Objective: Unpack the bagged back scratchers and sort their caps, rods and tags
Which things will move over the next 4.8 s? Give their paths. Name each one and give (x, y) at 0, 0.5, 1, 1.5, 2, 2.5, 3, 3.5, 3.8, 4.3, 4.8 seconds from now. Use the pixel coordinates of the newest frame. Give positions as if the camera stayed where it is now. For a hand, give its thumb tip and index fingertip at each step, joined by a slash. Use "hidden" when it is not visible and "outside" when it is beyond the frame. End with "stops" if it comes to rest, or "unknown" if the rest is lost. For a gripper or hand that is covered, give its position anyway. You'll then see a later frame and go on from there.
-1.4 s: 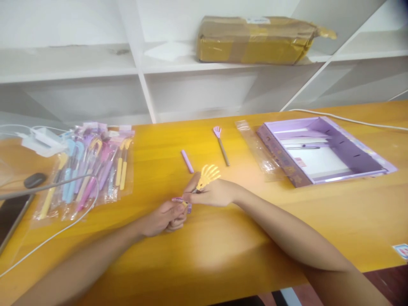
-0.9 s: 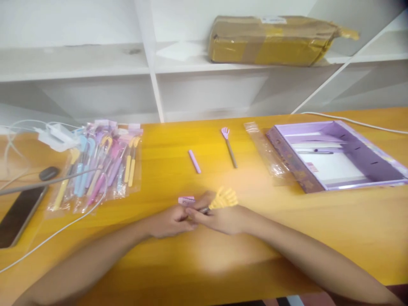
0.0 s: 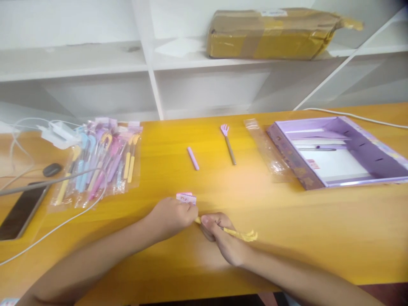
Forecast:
yellow-claw metal back scratcher rod: (223, 229) (223, 226) (222, 226) (223, 224) (220, 230) (221, 225) (223, 227) (220, 229) (219, 261) (221, 285) (208, 268)
yellow handle cap: (196, 219) (196, 216) (196, 216) (194, 215) (195, 215) (197, 215) (198, 216) (195, 216) (197, 230) (201, 248) (203, 259)
left hand: (183, 210)/(185, 217) (182, 206)/(184, 213) (181, 207)/(183, 215) (182, 206)/(184, 213) (192, 208)/(192, 219) (190, 206)/(190, 215) (193, 197)/(189, 209) (191, 199)/(187, 211) (198, 216)/(192, 226) (206, 226)/(195, 237) (208, 232)/(194, 243)
right hand: (203, 215)/(216, 236) (202, 212)/(216, 233) (203, 213)/(217, 233) (203, 211)/(217, 231) (198, 217)/(212, 234) (203, 212)/(213, 231) (205, 212)/(216, 234) (204, 213)/(209, 225) (197, 267)/(199, 269) (191, 275)/(219, 283) (192, 293)/(224, 301)

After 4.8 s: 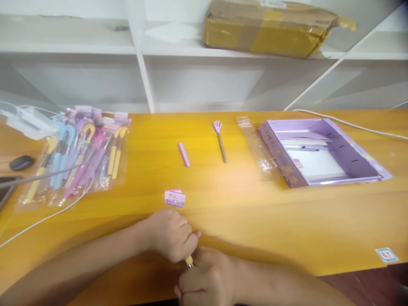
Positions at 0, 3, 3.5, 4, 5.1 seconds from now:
yellow-claw metal back scratcher rod: (193, 269) (200, 264) (237, 270) (232, 283) hidden
yellow handle cap: (189, 259) (192, 253) (165, 212) hidden (157, 186)
left hand: (196, 231)/(180, 243) (191, 225)/(180, 239) (202, 242)/(203, 217) (197, 225)/(194, 229) (158, 179)/(158, 181)
right hand: (176, 295)/(208, 302) outside/(210, 289) (202, 255)/(192, 260) (193, 287)/(208, 280) unknown

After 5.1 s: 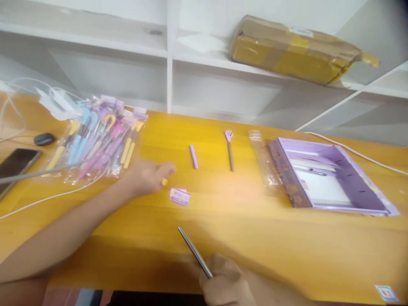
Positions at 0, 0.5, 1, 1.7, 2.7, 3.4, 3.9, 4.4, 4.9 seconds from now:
yellow-claw metal back scratcher rod: hidden (268, 142) (249, 147) (237, 151) (230, 143) (230, 142) (230, 144) (236, 152) (236, 152)
yellow handle cap: (164, 181) (170, 149) (184, 155) (185, 155) (181, 157) stops
yellow-claw metal back scratcher rod: (130, 134) (130, 134) (130, 134) (130, 134) (130, 134) hidden hidden (169, 157) (183, 204)
yellow handle cap: (126, 151) (126, 151) (126, 151) (126, 151) (126, 151) hidden hidden hidden (155, 220)
clear plastic bag: (127, 144) (127, 144) (127, 144) (127, 144) (127, 144) hidden hidden (169, 158) (175, 209)
pink paper tag: hidden hidden hidden hidden hidden hidden hidden (196, 143) (199, 168)
left hand: (168, 174)/(167, 176) (174, 159)/(174, 140) (179, 165)/(185, 159) (180, 166)/(184, 164) (161, 145)/(163, 140) (139, 135)/(137, 131) (136, 132)/(130, 130) (163, 150)/(165, 155) (191, 192)/(196, 194)

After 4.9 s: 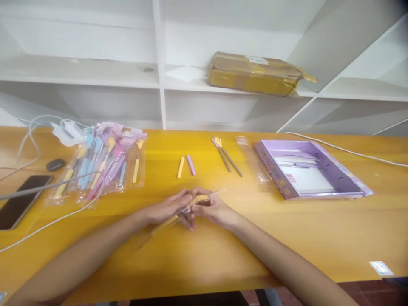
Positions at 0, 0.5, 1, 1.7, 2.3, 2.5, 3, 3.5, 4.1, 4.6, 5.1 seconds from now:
yellow-claw metal back scratcher rod: (187, 207) (172, 214) (174, 219) (174, 219) (173, 223) (172, 225) (172, 220) (173, 223) (171, 237) (176, 220) (203, 205)
yellow handle cap: (164, 225) (147, 230) (147, 235) (151, 235) (147, 236) (146, 237) (149, 235) (148, 237) (143, 242) (151, 233) (185, 218)
clear plastic bag: (180, 212) (166, 220) (167, 225) (165, 225) (164, 227) (164, 228) (163, 225) (165, 226) (166, 243) (167, 226) (220, 187)
pink paper tag: (197, 173) (202, 197) (200, 197) (201, 199) (204, 204) (204, 206) (202, 197) (209, 197) (185, 201) stops
left hand: (192, 195)/(198, 198) (186, 209)/(198, 201) (189, 219)/(199, 201) (189, 217)/(200, 199) (187, 224)/(200, 212) (187, 226)/(200, 213) (188, 218)/(199, 204) (188, 224)/(200, 211) (183, 244)/(202, 236) (189, 217)/(194, 214) (189, 220)/(196, 223)
right hand: (193, 209)/(192, 201) (206, 197)/(206, 186) (198, 203)/(203, 188) (205, 193)/(204, 195) (208, 190)/(206, 198) (206, 193)/(205, 200) (208, 190)/(206, 195) (211, 192)/(210, 196) (194, 197)/(192, 196) (204, 201)/(205, 206) (247, 170)/(247, 181)

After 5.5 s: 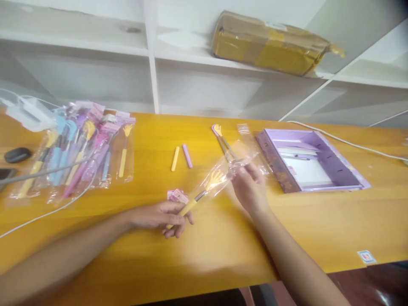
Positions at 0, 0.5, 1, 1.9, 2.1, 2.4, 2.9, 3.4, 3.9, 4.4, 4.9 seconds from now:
yellow-claw metal back scratcher rod: (201, 196) (196, 196) (197, 197) (196, 195) (195, 193) (203, 208) (208, 213) (215, 207) (281, 160) (258, 150) (239, 143)
yellow handle cap: (183, 212) (180, 213) (182, 211) (181, 209) (182, 206) (177, 224) (184, 219) (185, 217) (174, 197) (160, 165) (162, 156)
clear plastic bag: (221, 176) hidden (361, 79) (247, 144) stops
left hand: (185, 220)/(190, 224) (186, 222)/(188, 226) (186, 222)/(179, 228) (186, 219)/(180, 228) (185, 212)/(180, 225) (189, 227)/(174, 239) (189, 222)/(176, 243) (188, 217)/(174, 243) (174, 190)/(176, 208) (165, 181)/(164, 154) (171, 188)/(178, 167)
right hand: (240, 166)/(239, 168) (244, 146)/(240, 144) (332, 109)/(328, 101) (266, 125)/(261, 122) (226, 160)/(223, 157) (187, 217)/(203, 221) (191, 215)/(209, 223) (209, 206)/(226, 214) (281, 155)/(280, 173) (246, 161)/(249, 163) (233, 153)/(230, 144)

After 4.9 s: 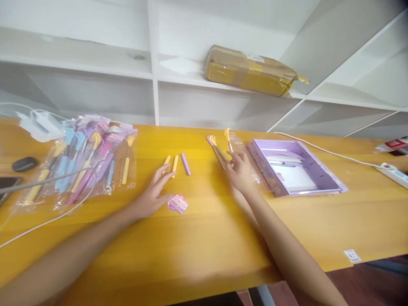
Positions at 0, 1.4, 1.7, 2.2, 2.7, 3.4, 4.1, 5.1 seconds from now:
yellow-claw metal back scratcher rod: (232, 152) (218, 155) stops
yellow back scratcher with cap: (127, 158) (127, 158) (133, 155) (163, 208) (153, 237) (153, 236) (151, 246) (176, 220)
clear plastic bag: (128, 159) (128, 159) (133, 157) (160, 207) (154, 236) (155, 235) (158, 243) (241, 182)
pink paper tag: (132, 131) (132, 131) (131, 132) (153, 167) (196, 201) (197, 200) (200, 193) (181, 201)
left hand: (173, 193)/(179, 174) (169, 195)/(177, 184) (168, 196)/(177, 187) (157, 174)/(166, 177) (185, 219)/(190, 199) (186, 218)/(192, 201) (182, 249)/(183, 258) (185, 226)/(188, 232)
right hand: (227, 161)/(225, 153) (128, 168)/(142, 174) (128, 164)/(136, 170) (166, 231)/(174, 234) (193, 204)/(202, 195) (202, 193)/(202, 196) (202, 186)/(202, 193) (252, 173)/(238, 181)

